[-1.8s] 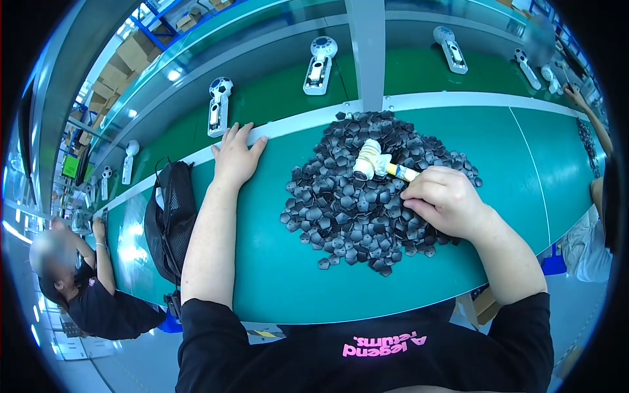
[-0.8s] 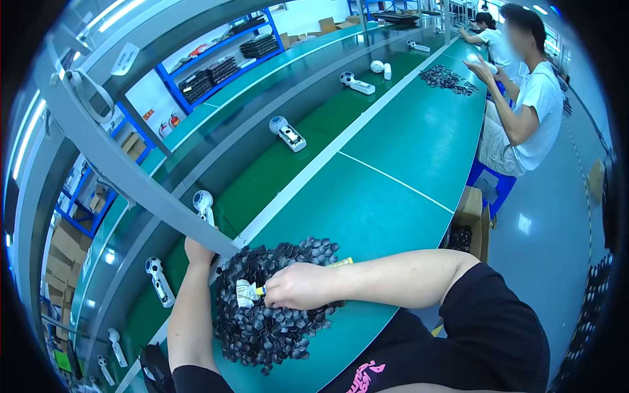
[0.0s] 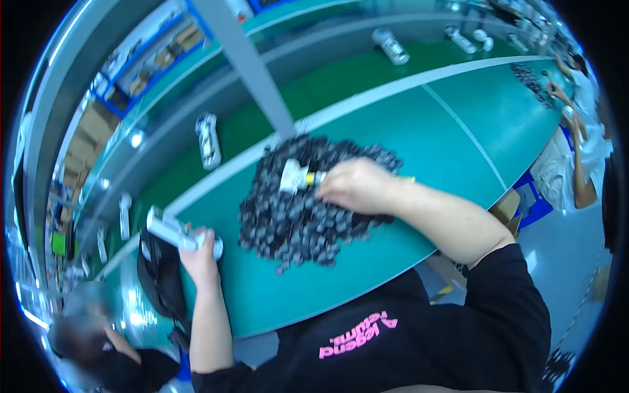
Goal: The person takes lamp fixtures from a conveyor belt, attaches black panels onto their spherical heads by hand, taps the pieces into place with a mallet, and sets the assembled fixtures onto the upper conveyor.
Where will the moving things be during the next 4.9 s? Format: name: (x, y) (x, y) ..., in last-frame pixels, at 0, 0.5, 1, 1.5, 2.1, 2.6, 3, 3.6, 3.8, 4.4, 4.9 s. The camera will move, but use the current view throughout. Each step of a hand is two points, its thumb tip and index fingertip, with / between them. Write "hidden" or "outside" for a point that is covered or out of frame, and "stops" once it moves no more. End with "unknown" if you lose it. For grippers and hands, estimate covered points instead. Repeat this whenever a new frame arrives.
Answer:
white fixture with a soccer-ball head: (184, 236) (178, 260) (275, 189) (289, 218) (216, 161) (241, 154) (245, 156) (257, 169) (255, 176) (254, 178) (277, 172)
cloth-wrapped mallet with a yellow handle: (316, 179) (316, 179) hidden hidden (312, 183) (322, 159) (313, 155) (311, 173) stops
black pentagonal panel: hidden hidden (318, 191) (275, 174) (238, 160) (257, 165) (260, 170) (266, 175) (268, 177) (275, 183) (290, 185)
left hand: (202, 232)/(184, 224) (206, 243)/(192, 231) (313, 210)/(308, 179) (323, 217)/(318, 183) (251, 165)/(243, 149) (270, 173)/(259, 159) (270, 174)/(264, 167) (276, 177)/(274, 163) (280, 179)/(276, 166) (289, 182)/(283, 171) (302, 191)/(291, 167)
right hand: (327, 201)/(323, 197) (325, 195)/(318, 189) (323, 195)/(321, 190) (322, 208)/(319, 198) (334, 191)/(337, 179) (330, 174)/(333, 172) (321, 177)/(328, 172) (331, 182)/(332, 169) (322, 211)/(317, 198) (320, 213)/(314, 204) (320, 196)/(312, 193)

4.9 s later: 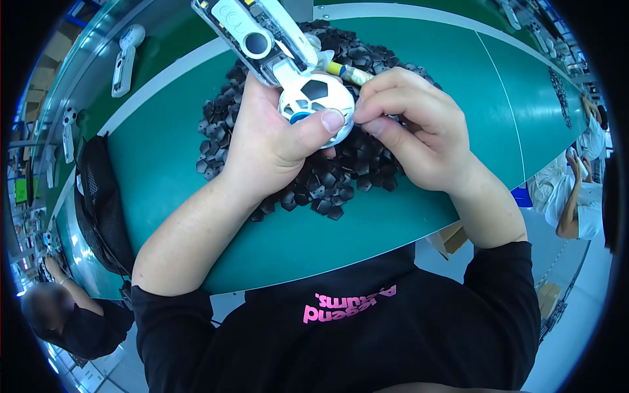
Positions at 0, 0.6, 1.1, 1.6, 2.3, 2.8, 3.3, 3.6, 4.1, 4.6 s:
white fixture with a soccer-ball head: (277, 61) (285, 66) (254, 57) (192, 56) (182, 56) (220, 52) (229, 45) (236, 49) (319, 71) (303, 76)
cloth-wrapped mallet with a yellow handle: (342, 72) (342, 72) (345, 73) (371, 38) (352, 55) (330, 79) (324, 90) stops
black pentagonal panel: (314, 89) (329, 105) (275, 65) hidden hidden hidden hidden hidden hidden hidden
black pentagonal panel: (357, 122) (356, 129) (314, 84) (246, 55) (253, 53) hidden hidden hidden hidden hidden
left hand: (346, 110)/(318, 59) (360, 145)/(324, 72) (317, 89)/(312, 57) (199, 42)/(251, 39) (192, 46)/(246, 31) (247, 53)/(260, 30) (244, 49)/(246, 30) (296, 83)/(266, 39) (361, 162)/(322, 68) (357, 158)/(317, 72)
right hand: (367, 124)/(360, 117) (372, 137)/(371, 133) (376, 87)/(379, 67) (392, 74)/(397, 71) (381, 85)/(387, 84) (362, 94)/(371, 75) (307, 158)/(293, 140) (322, 144)/(321, 129) (333, 130)/(338, 121) (341, 138)/(356, 124)

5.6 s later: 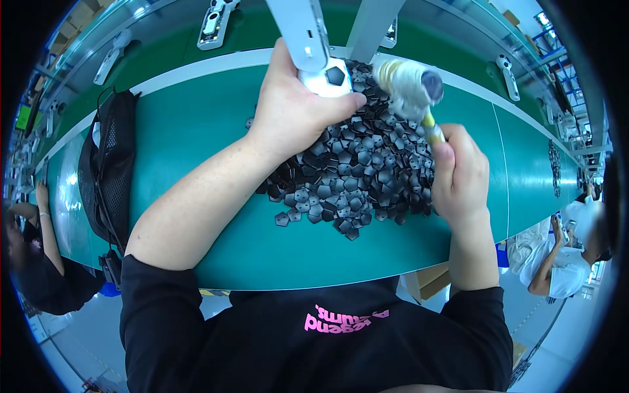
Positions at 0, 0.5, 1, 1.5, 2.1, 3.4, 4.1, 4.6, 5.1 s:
white fixture with a soccer-ball head: (310, 47) (341, 67) (360, 61) (369, 86) (379, 100) (398, 137) (384, 99) (347, 59) (367, 89)
cloth-wrapped mallet with a yellow handle: (428, 120) (424, 137) (399, 115) (398, 119) (398, 119) (398, 119) (406, 127) (404, 116) (440, 154)
black pentagonal panel: (335, 76) (359, 106) (357, 92) hidden hidden hidden hidden hidden hidden
black pentagonal panel: hidden hidden hidden hidden hidden (390, 177) (360, 103) (313, 51) (361, 91)
left hand: (358, 101)/(315, 38) (375, 128)/(346, 59) (361, 112)/(347, 57) (353, 81)/(335, 51) (367, 108)/(354, 66) (377, 173)/(403, 131) (378, 123)/(366, 75) (339, 60)/(312, 34) (380, 112)/(352, 60)
right hand: (429, 135)/(431, 136) (425, 149)/(426, 154) (407, 128)/(423, 130) (399, 156)/(401, 144) (402, 159)/(399, 151) (394, 182)/(401, 176) (410, 141)/(421, 130) (418, 132)/(424, 124) (443, 167)/(437, 151)

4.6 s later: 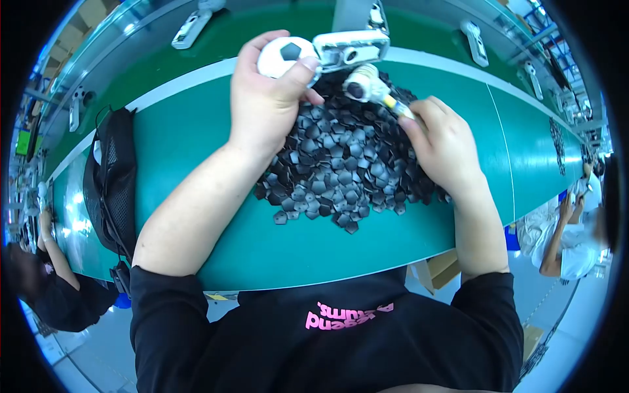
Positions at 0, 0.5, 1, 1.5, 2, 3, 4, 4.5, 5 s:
white fixture with a soccer-ball head: (324, 54) (348, 81) (350, 69) (302, 106) (311, 108) (365, 138) (310, 103) (261, 126) (277, 136)
cloth-wrapped mallet with a yellow handle: (393, 104) (429, 138) (451, 106) (399, 95) (389, 109) (404, 114) (389, 106) (423, 104) (407, 134)
black pentagonal panel: (290, 51) (341, 84) (322, 62) (300, 37) (312, 35) (344, 154) (286, 65) (263, 71) (285, 92)
black pentagonal panel: hidden hidden hidden hidden hidden (404, 177) (343, 60) (313, 78) (327, 102)
left hand: (316, 57)/(288, 35) (363, 102)/(330, 55) (351, 87)/(327, 46) (262, 30)/(302, 42) (260, 27)/(324, 46) (374, 166)/(397, 95) (363, 94)/(353, 45) (310, 93)/(318, 67) (333, 118)/(328, 94)
right hand: (408, 119)/(413, 111) (432, 151)/(425, 135) (449, 124)/(438, 113) (408, 111)/(419, 105) (391, 129)/(397, 111) (403, 183)/(415, 177) (401, 122)/(414, 110) (423, 122)/(415, 118) (411, 150)/(404, 146)

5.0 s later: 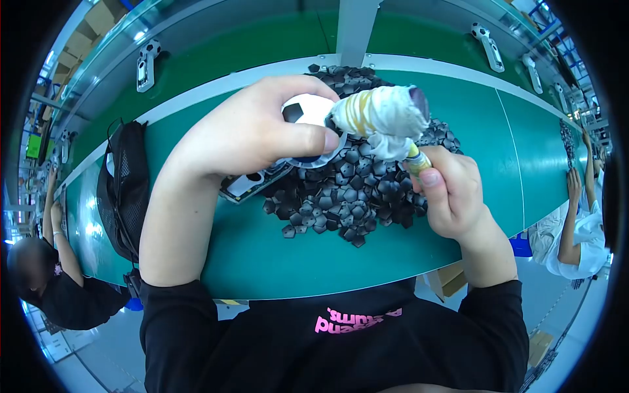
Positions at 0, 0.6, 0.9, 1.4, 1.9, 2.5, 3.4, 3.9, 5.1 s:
white fixture with a soccer-ball head: (285, 157) (292, 158) (292, 154) (295, 159) (294, 160) (294, 161) (193, 68) (208, 66) (149, 76)
cloth-wrapped mallet with a yellow handle: (413, 152) (415, 155) (440, 172) (432, 156) (428, 164) (439, 172) (384, 133) stops
left hand: (339, 140)/(335, 112) (330, 143)/(330, 110) (333, 140)/(333, 101) (338, 152)/(339, 114) (337, 157)/(340, 112) (333, 153)/(339, 110) (224, 70)/(226, 49) (238, 76)/(230, 50) (143, 61)/(128, 69)
right hand: (417, 168)/(411, 163) (439, 167)/(425, 162) (435, 175)/(423, 167) (436, 169)/(423, 161) (432, 173)/(422, 161) (435, 171)/(427, 160) (397, 154)/(407, 140) (388, 169)/(394, 152) (378, 188)/(381, 176)

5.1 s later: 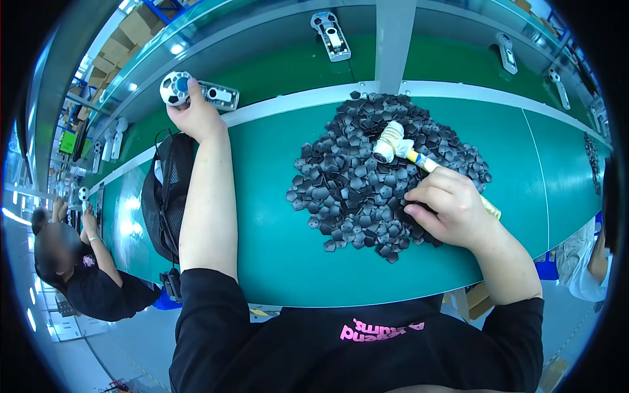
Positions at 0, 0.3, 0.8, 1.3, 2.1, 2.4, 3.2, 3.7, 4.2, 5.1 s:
white fixture with a soccer-ball head: (200, 93) (232, 74) (233, 74) (231, 73) (278, 55) (229, 60) (227, 70) (240, 65) (253, 61) (349, 60)
left hand: (193, 79)/(178, 85) (236, 77)/(224, 75) (248, 78)/(230, 72) (250, 72)/(230, 68) (300, 70)/(286, 64) (253, 65)/(240, 61) (246, 73)/(234, 63) (257, 65)/(243, 55) (272, 69)/(253, 53) (279, 70)/(262, 53)
right hand: (411, 210)/(414, 200) (407, 219)/(410, 209) (408, 214)/(409, 205) (407, 209)/(409, 201) (416, 200)/(419, 193) (420, 198)/(423, 191) (416, 202)/(419, 195) (416, 204)/(419, 197) unknown

